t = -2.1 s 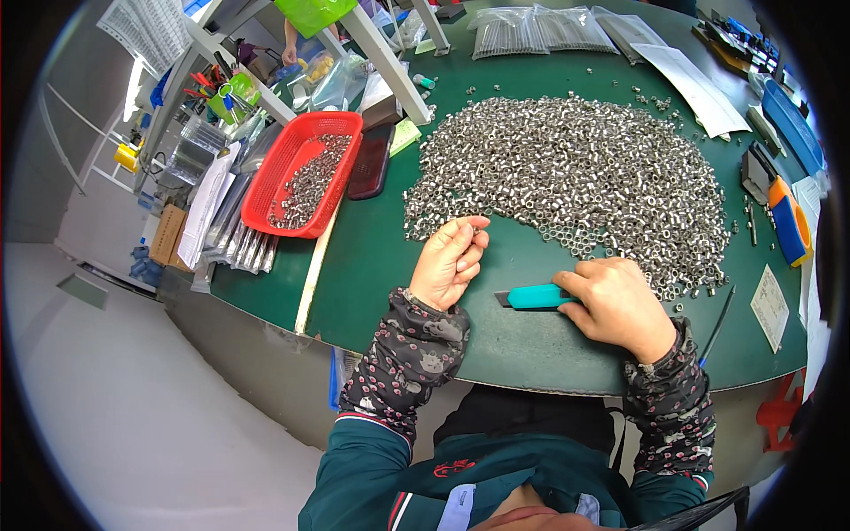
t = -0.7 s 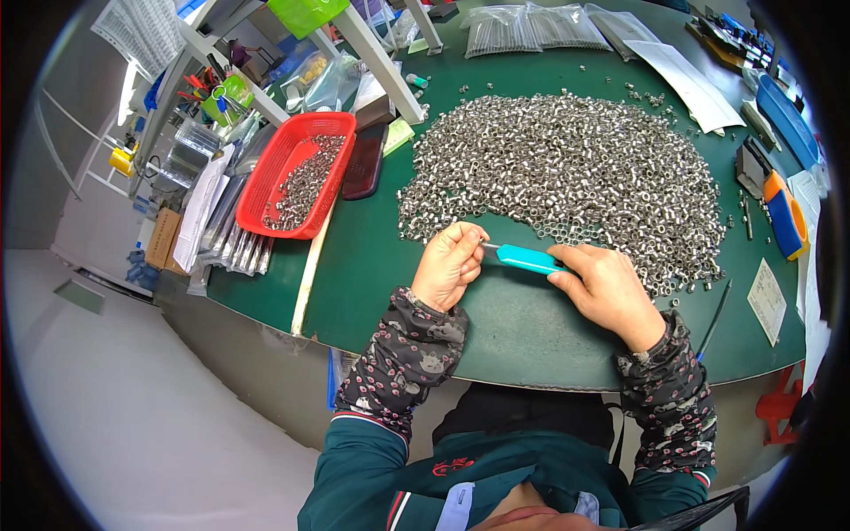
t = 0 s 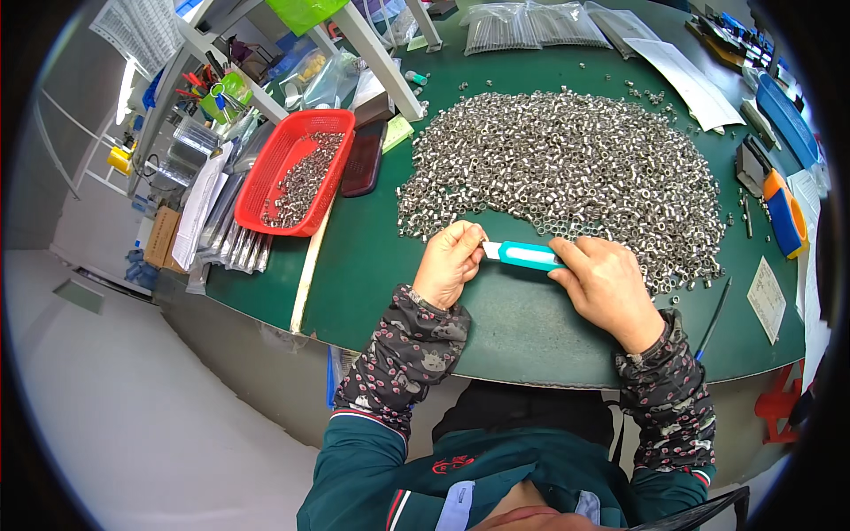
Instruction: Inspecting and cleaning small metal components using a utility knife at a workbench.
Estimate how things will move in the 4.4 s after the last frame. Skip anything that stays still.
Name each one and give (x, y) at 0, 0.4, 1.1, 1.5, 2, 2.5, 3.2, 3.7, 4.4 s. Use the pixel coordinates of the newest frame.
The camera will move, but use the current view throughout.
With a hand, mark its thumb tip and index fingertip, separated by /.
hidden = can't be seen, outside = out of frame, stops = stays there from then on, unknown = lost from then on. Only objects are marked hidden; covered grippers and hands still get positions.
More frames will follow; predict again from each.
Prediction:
small metal ring: (481, 244) (481, 248) (491, 258) (479, 236) (480, 232) (480, 238) stops
left hand: (476, 227)/(481, 240) (477, 226)/(479, 246) (492, 240)/(486, 260) (476, 230)/(482, 240) (471, 228)/(477, 225) (472, 231)/(477, 229) (475, 231)/(484, 235) (474, 230)/(482, 238) (471, 224)/(482, 242)
right hand: (559, 275)/(558, 249) (560, 274)/(562, 247) (581, 257)/(570, 237) (578, 264)/(573, 239) (554, 274)/(554, 253) (552, 275)/(550, 260) (560, 272)/(560, 245) stops

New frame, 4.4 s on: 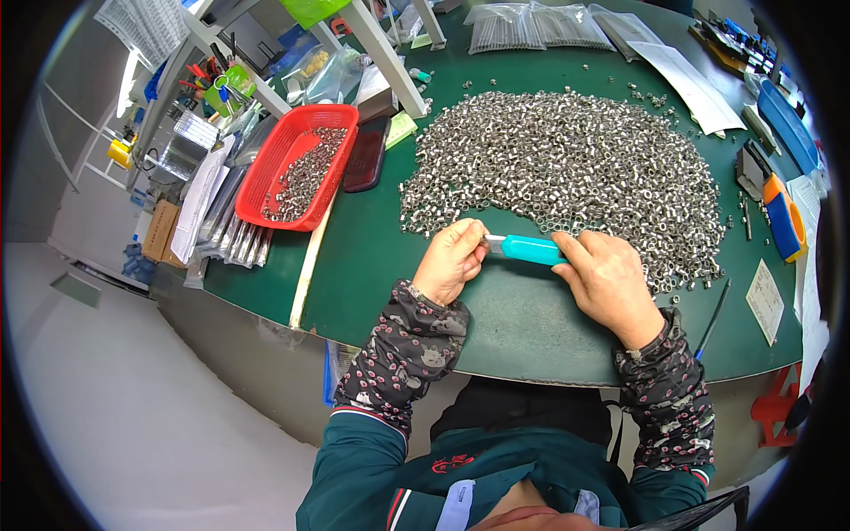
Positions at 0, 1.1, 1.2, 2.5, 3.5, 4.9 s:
teal utility knife: (539, 251) (595, 191) (597, 191) (539, 255) stops
left hand: (475, 222)/(485, 240) (516, 228)/(515, 230) (525, 229)/(522, 231) (468, 229)/(475, 223) (473, 230)/(481, 230) (477, 226)/(480, 241)
right hand: (564, 269)/(563, 240) (611, 217)/(619, 196) (611, 217)/(620, 195) (558, 275)/(560, 252) (553, 276)/(554, 259) (558, 276)/(562, 252)

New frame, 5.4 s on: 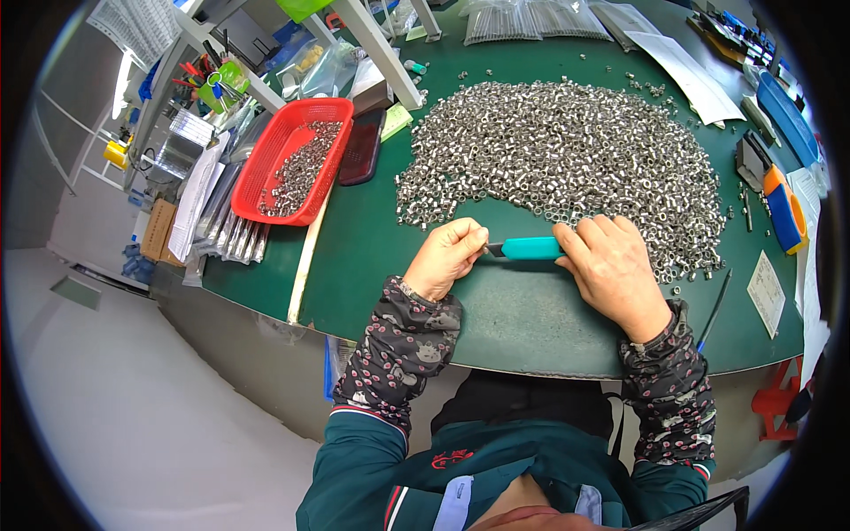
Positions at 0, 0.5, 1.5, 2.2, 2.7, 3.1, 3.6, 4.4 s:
teal utility knife: (539, 247) (544, 238) (532, 250) (535, 245) (539, 237) (540, 278) (541, 257) (537, 248)
small metal ring: (485, 247) (483, 237) (480, 231) (481, 232) (476, 224) (463, 215) (466, 215) (480, 223)
left hand: (482, 230)/(482, 245) (478, 225)/(481, 236) (474, 226)/(479, 222) (473, 227)/(482, 224) (464, 218)/(478, 224) (456, 212)/(471, 214) (457, 215)/(469, 211) (473, 224)/(480, 216)
right hand: (566, 260)/(568, 236) (578, 250)/(573, 225) (548, 267)/(555, 258) (553, 264)/(563, 246) (562, 257)/(571, 235) (560, 293)/(568, 274) (561, 272)/(574, 256) (553, 264)/(566, 251)

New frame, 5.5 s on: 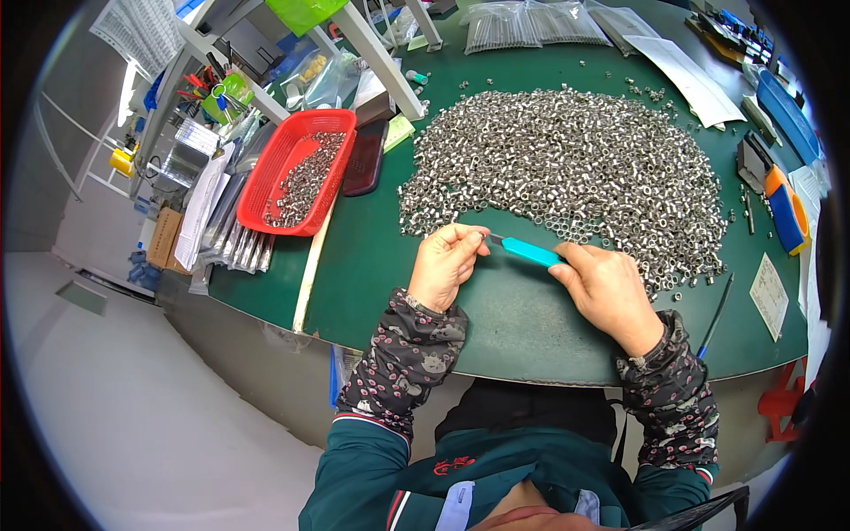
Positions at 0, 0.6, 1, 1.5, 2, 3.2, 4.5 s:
teal utility knife: (538, 255) (552, 232) (553, 230) (536, 254) (550, 230) (614, 188) (538, 258)
left hand: (475, 236)/(484, 232) (474, 236)/(485, 232) (473, 235)/(483, 225) (472, 232)/(483, 227) (470, 232)/(484, 232) (535, 228)/(531, 222) (470, 236)/(480, 223)
right hand: (555, 272)/(567, 263) (567, 257)/(577, 232) (567, 253)/(576, 230) (555, 269)/(564, 261) (566, 251)/(572, 235) (605, 212)/(613, 207) (550, 280)/(557, 258)

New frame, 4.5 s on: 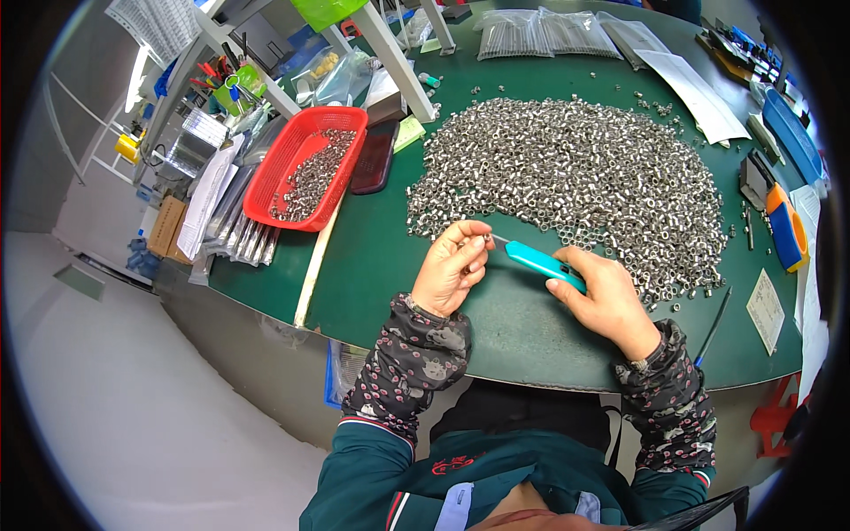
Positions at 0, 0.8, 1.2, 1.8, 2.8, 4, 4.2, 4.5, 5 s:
small metal ring: (486, 238) (486, 244) (487, 244) (487, 247) (496, 266) (486, 244) stops
left hand: (476, 240)/(487, 227) (479, 237)/(488, 237) (480, 237)/(489, 238) (480, 237)/(488, 244) (493, 254)/(493, 266) (479, 243)/(481, 235) stops
right hand: (553, 286)/(561, 265) (550, 286)/(554, 269) (553, 285)/(560, 263) (555, 284)/(564, 261) (583, 264)/(575, 241) (553, 283)/(556, 269) stops

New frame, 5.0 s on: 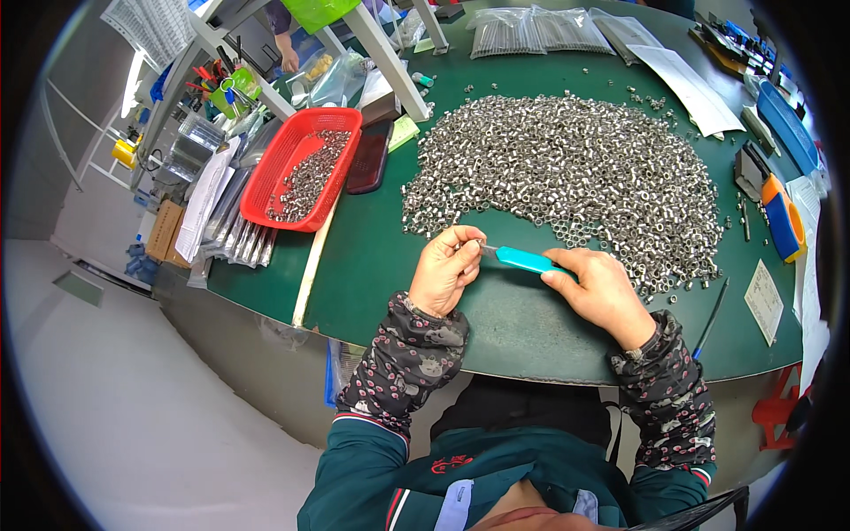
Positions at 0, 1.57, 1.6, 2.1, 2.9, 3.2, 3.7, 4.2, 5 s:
teal utility knife: (533, 263) (550, 285) (550, 284) (543, 266) (542, 261) (540, 261) (569, 219) (609, 180) (570, 215)
left hand: (472, 244)/(477, 235) (458, 227)/(473, 241) (458, 228)/(474, 240) (464, 232)/(477, 224) (474, 237)/(477, 229) (479, 242)/(482, 231) (473, 240)/(479, 236) (555, 245)/(556, 240) (492, 239)/(497, 233)
right hand: (547, 278)/(550, 264) (571, 285)/(576, 264) (571, 287)/(575, 267) (563, 284)/(568, 262) (557, 279)/(568, 255) (554, 277)/(571, 262) (580, 241)/(592, 223) (613, 201)/(622, 193) (580, 236)/(592, 219)

